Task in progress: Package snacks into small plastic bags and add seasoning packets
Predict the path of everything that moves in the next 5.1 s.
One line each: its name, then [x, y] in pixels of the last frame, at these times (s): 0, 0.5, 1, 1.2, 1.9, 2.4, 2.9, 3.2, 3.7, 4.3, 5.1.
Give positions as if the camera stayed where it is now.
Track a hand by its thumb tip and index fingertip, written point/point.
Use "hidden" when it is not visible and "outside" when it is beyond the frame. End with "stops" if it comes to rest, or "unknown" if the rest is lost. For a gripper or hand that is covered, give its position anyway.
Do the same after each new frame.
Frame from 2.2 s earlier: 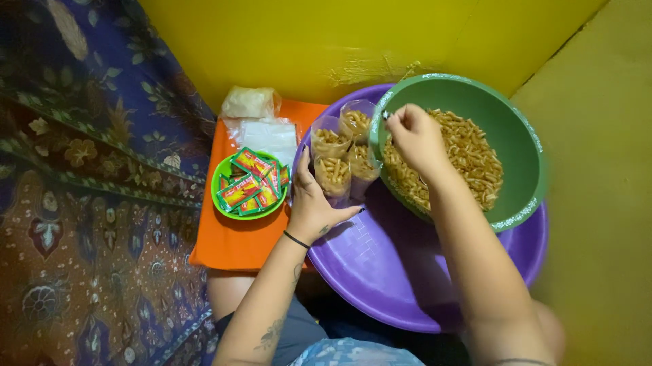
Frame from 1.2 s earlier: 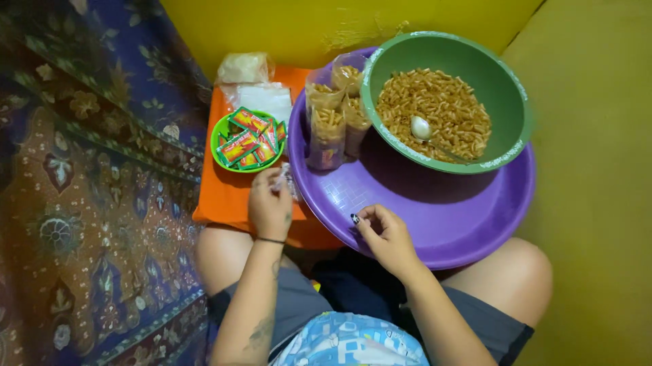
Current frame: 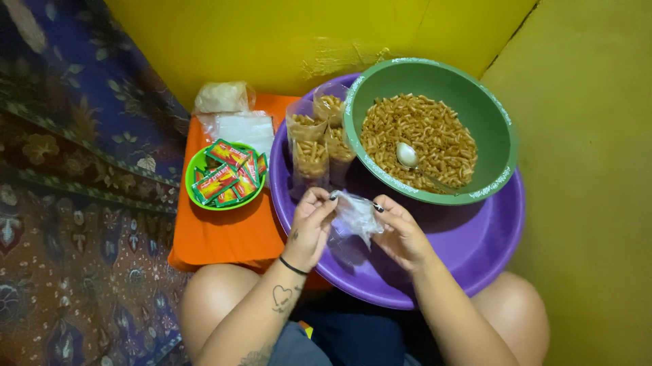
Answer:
small clear plastic bag: [354, 218] [374, 214] [367, 219] [370, 218] [372, 213] [363, 212] [364, 211] [352, 224] [361, 220] stops
left hand: [335, 199]/[328, 197] [366, 221]/[362, 216] [354, 210]/[360, 211] [364, 226]/[363, 215] [361, 223]/[358, 204] [356, 206]/[358, 201] [352, 224]/[351, 204] [337, 220]/[338, 212] [361, 228]/[348, 229] [356, 228]/[349, 218] [340, 223]/[353, 209]
right hand: [375, 209]/[375, 211] [386, 196]/[378, 200] [388, 198]/[380, 200] [388, 198]/[381, 202] [396, 196]/[386, 193] [385, 196]/[379, 193] [386, 207]/[381, 196] [363, 237]/[367, 215] [373, 216]/[375, 213] [366, 233]/[359, 202] [433, 181]/[433, 171]

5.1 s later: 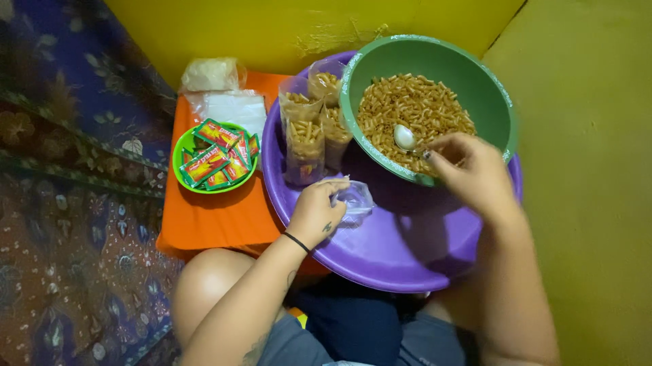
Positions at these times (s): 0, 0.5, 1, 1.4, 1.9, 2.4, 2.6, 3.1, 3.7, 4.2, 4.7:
metal spoon: [418, 150] [426, 136] [427, 126] [425, 143] [439, 143] [385, 190] [368, 191] [373, 193] [389, 193] [373, 199] [375, 199]
left hand: [337, 203]/[351, 189] [339, 202]/[351, 185] [339, 203]/[351, 187] [338, 202]/[351, 186] [341, 203]/[350, 184] [344, 205]/[353, 184] [347, 204]/[355, 180] [337, 200]/[338, 193] [336, 201]/[335, 187] [337, 198]/[337, 195] [336, 201]/[335, 195]
right hand: [432, 159]/[432, 149] [444, 149]/[446, 145] [450, 131]/[438, 122] [463, 132]/[451, 133] [496, 128]/[483, 131] [407, 181]/[401, 174] [370, 194]/[371, 184] [384, 197]/[384, 202] [400, 190]/[405, 199] [379, 197]/[383, 206] [382, 195]/[384, 205]

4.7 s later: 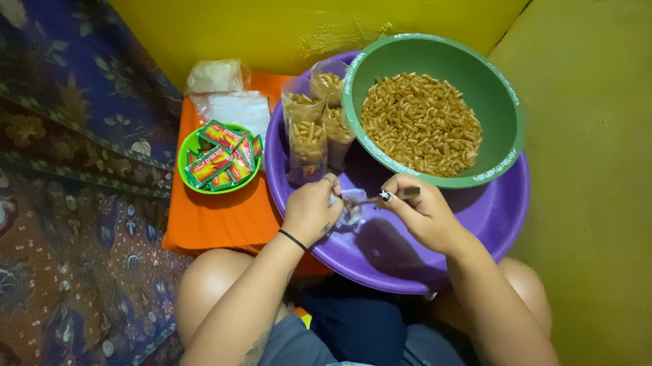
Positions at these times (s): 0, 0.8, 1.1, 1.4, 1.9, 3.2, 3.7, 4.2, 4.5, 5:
small clear plastic bag: [349, 209] [354, 210] [351, 205] [352, 193] [350, 191] [347, 200] [352, 200] [351, 206] [348, 211] [347, 206]
metal spoon: [373, 199] [391, 193] [411, 160] [443, 136] [412, 141] [395, 181] [374, 196] [373, 195] [375, 203] [370, 205]
left hand: [338, 202]/[337, 195] [346, 204]/[345, 198] [339, 198]/[355, 195] [342, 197]/[355, 178] [339, 195]/[351, 173] [342, 196]/[347, 173] [341, 201]/[349, 184] [339, 198]/[333, 199] [334, 204]/[334, 198] [334, 197]/[347, 188]
right hand: [382, 196]/[385, 205] [405, 186]/[406, 197] [448, 154]/[444, 162] [466, 144]/[459, 133] [434, 148]/[425, 140] [430, 173]/[421, 166] [387, 201]/[385, 189] [391, 203]/[389, 204] [395, 205]/[396, 208] [390, 206]/[394, 213]

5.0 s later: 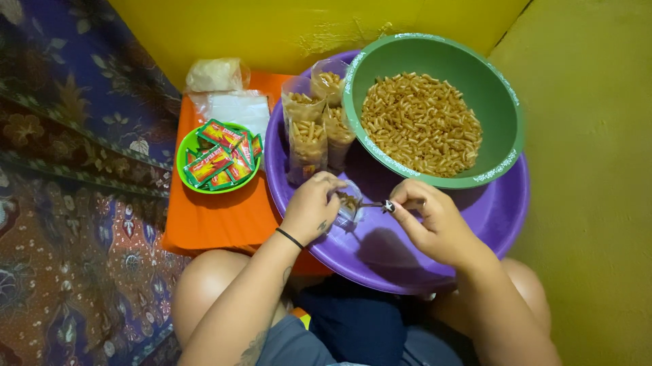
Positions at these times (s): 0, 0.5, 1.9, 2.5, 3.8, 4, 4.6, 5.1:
metal spoon: [372, 204] [479, 121] [435, 143] [418, 175] [379, 194] [371, 204] [377, 204] [387, 200]
left hand: [335, 197]/[348, 187] [346, 199]/[354, 180] [342, 201]/[354, 182] [340, 198]/[349, 179] [339, 204]/[338, 193] [336, 202]/[335, 199] [341, 207]/[339, 203] [341, 205]/[345, 208]
right hand: [391, 205]/[395, 212] [509, 129]/[505, 121] [475, 136]/[466, 136] [462, 159]/[457, 154] [400, 197]/[398, 204] [388, 205]/[389, 212] [397, 202]/[397, 211] [407, 195]/[407, 206]

